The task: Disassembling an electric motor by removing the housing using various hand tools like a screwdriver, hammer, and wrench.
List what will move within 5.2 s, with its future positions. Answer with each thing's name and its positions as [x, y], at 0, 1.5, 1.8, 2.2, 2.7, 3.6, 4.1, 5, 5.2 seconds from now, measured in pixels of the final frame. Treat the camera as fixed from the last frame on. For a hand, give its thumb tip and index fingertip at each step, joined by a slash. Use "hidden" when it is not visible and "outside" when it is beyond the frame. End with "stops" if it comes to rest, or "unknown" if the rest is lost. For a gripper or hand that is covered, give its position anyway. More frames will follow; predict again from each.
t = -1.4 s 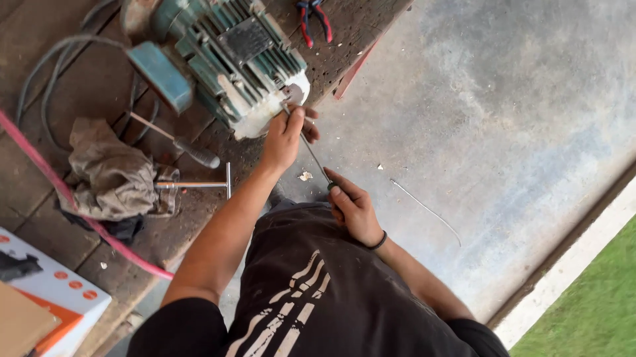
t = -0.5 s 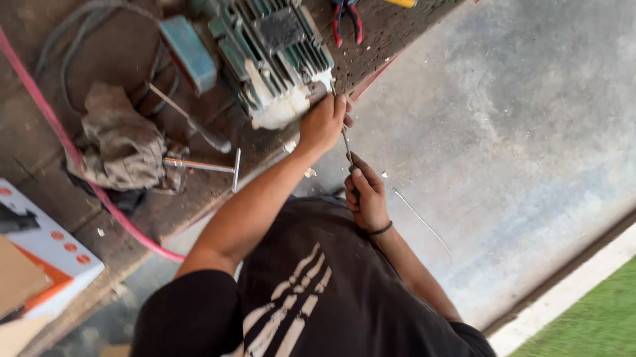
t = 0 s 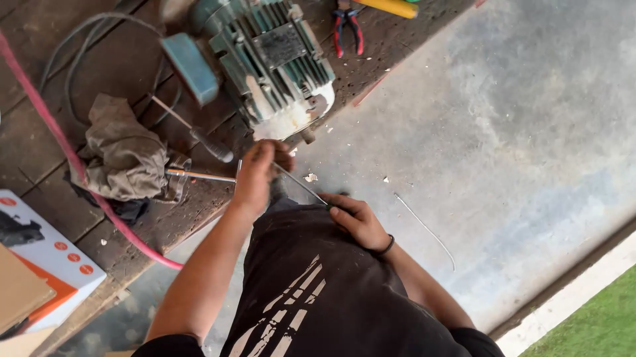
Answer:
teal electric motor: [268, 60] [268, 60] [268, 60] [268, 60] [267, 48] [260, 47] [246, 35] [237, 48] [251, 34]
green-handled screwdriver: [313, 194] [216, 127] stops
T-handle socket wrench: [207, 177] [347, 162] [343, 157] [343, 156] [343, 158] [342, 158] [344, 159] [336, 162] [350, 163]
left hand: [268, 145]/[285, 148] [335, 148]/[346, 150] [329, 152]/[339, 150] [309, 100]/[321, 93] [319, 119]/[327, 117] [318, 142]/[318, 128] [320, 141]/[319, 130] [310, 136]/[314, 127] [318, 142]/[328, 130]
right hand: [334, 209]/[322, 198] [368, 178]/[360, 172] [366, 171]/[364, 162] [363, 174]/[362, 162] [362, 173]/[363, 164] [361, 168]/[358, 165] [375, 172]/[350, 175] [332, 184]/[332, 190] [361, 175]/[368, 174]

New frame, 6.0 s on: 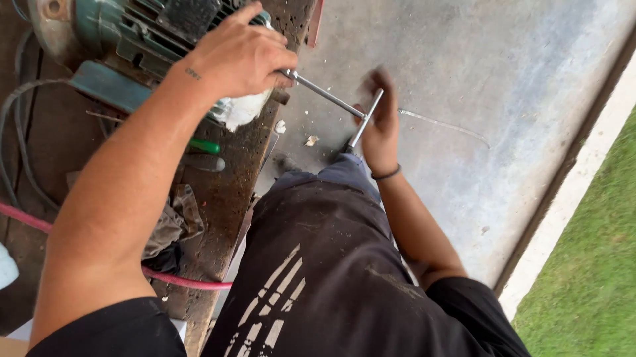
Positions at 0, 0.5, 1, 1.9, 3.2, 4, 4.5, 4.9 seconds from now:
teal electric motor: [169, 35] [172, 37] [188, 33] [191, 38] stops
T-handle socket wrench: [331, 97] [317, 96] [328, 92] [315, 79] [312, 90] [319, 86] [315, 103] [236, 156]
left hand: [286, 92]/[287, 75] [282, 68]/[285, 78] [284, 56]/[294, 45] [287, 58]/[293, 52] [283, 77]/[293, 65] [293, 63]/[296, 51] [296, 69]/[307, 60] [251, 155]/[254, 146]
right hand: [358, 106]/[383, 74] [357, 133]/[328, 112] [343, 111]/[344, 106] [317, 103]/[321, 98] [312, 107]/[315, 112] [313, 108]/[314, 105] [330, 122]/[331, 115] [280, 52]/[283, 73]

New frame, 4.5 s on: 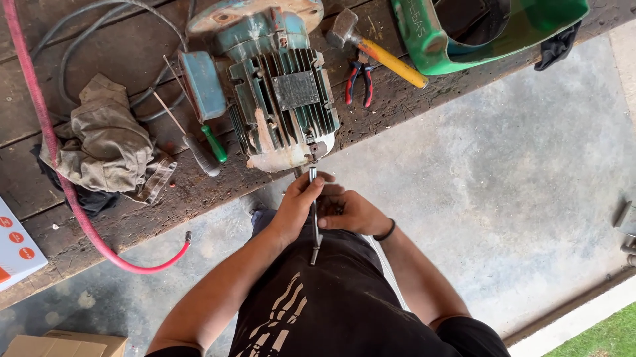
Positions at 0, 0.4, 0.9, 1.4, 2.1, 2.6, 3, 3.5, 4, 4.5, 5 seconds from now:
T-handle socket wrench: [315, 210] [232, 193] [150, 177] [158, 159] stops
small bolt with metal clip: [317, 151] [317, 155] [352, 172] [312, 115] [316, 139] [317, 129] [323, 131] [338, 133] [317, 155] [284, 189] [285, 184]
left hand: [323, 179]/[335, 177] [242, 199]/[250, 193] [187, 175]/[178, 166] [293, 174]/[296, 173] [318, 145]/[309, 139] [323, 138]/[311, 130] [318, 134]/[313, 131] [336, 133]/[328, 127] [314, 166]/[312, 162] [282, 194]/[281, 184] [280, 186]/[281, 173]
right hand: [313, 224]/[318, 218] [323, 156]/[313, 166] [349, 176]/[355, 172] [315, 110]/[310, 113] [317, 129]/[312, 129] [317, 120]/[311, 120] [327, 129]/[320, 124] [342, 131]/[339, 123] [328, 154]/[322, 147] [292, 185]/[297, 194] [302, 166]/[305, 197]

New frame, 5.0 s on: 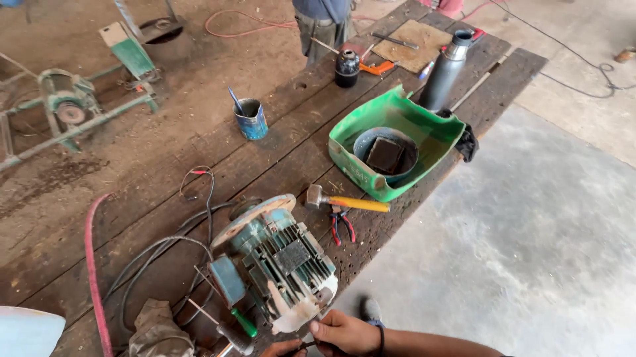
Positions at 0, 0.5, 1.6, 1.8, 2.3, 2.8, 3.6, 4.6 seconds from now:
teal electric motor: [278, 266] [278, 266] [275, 257] [277, 256] [267, 261] [248, 280] [247, 279] [248, 289]
small bolt with metal clip: [308, 344] [334, 305] hidden hidden hidden hidden hidden hidden
left hand: [306, 349]/[303, 334] [329, 322]/[326, 308] [307, 297]/[308, 289] [315, 277]/[312, 273] [294, 279]/[290, 262] [259, 301]/[255, 289] [266, 320]/[252, 300] [271, 340]/[254, 324]
right hand: [312, 323]/[326, 351] [349, 295]/[349, 307] [331, 260]/[320, 239] [323, 262]/[311, 243] [312, 276]/[299, 243] [288, 307]/[286, 266] [313, 297]/[305, 287] [331, 323]/[311, 310]

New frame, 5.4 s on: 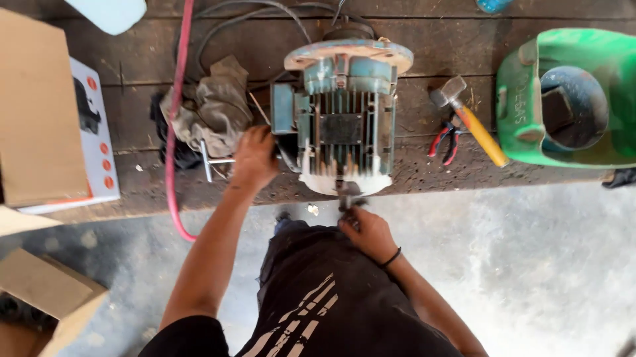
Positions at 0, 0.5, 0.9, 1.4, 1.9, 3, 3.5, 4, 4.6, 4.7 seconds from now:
teal electric motor: [346, 124] [346, 124] [346, 124] [346, 124] [355, 120] [347, 123] [347, 123] [347, 123] [372, 123] [364, 129]
dirty beige rag: [214, 109] [214, 109] [214, 109] [214, 109] [214, 109] [204, 102] [106, 18] [191, 46] [192, 57] [192, 57]
left hand: [272, 156]/[276, 135] [276, 177]/[282, 154] [248, 154]/[252, 141] [311, 183]/[307, 173] [381, 171]/[378, 155] [207, 141]/[204, 107] [32, 14]/outside [205, 87]/[194, 64] [398, 80]/[387, 35] [382, 86]/[370, 36]
right hand: [339, 224]/[345, 218] [318, 243]/[319, 228] [332, 243]/[336, 229] [431, 188]/[435, 176] [417, 171]/[415, 168] [414, 163]/[417, 167] [416, 161]/[418, 168] [409, 166]/[411, 164] [484, 157]/[479, 153] [473, 159]/[474, 158]

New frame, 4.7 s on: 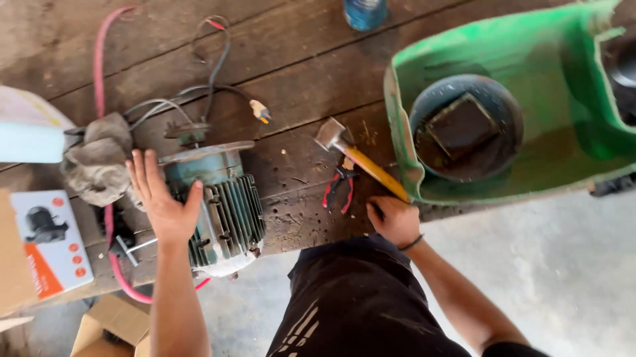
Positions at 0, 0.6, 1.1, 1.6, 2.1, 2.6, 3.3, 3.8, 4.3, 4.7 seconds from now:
teal electric motor: [217, 210] [226, 201] [214, 207] [232, 202] [217, 205] [189, 208] [194, 213] stops
green-handled screwdriver: [151, 235] [151, 235] [151, 235] [173, 210] [124, 261] [70, 349] outside [284, 319] [265, 328] [267, 331]
yellow-handled hammer: [360, 159] [360, 159] [360, 159] [360, 159] [360, 159] [360, 159] [360, 159] [359, 159] [362, 138] [377, 215]
left hand: [198, 179]/[150, 153] [191, 177]/[140, 164] [141, 210]/[128, 196] [190, 236]/[175, 204] [128, 274]/[140, 254] [98, 337]/[80, 329] outside [315, 340]/[309, 338] [312, 349]/[300, 343] outside
right hand: [366, 204]/[370, 200] [362, 209]/[365, 204] [353, 204]/[348, 195] [245, 237]/[251, 204] [223, 238]/[240, 204] [220, 266]/[210, 233] [331, 252]/[323, 242] [380, 208]/[373, 203] [354, 168]/[364, 143] [353, 231]/[358, 233]

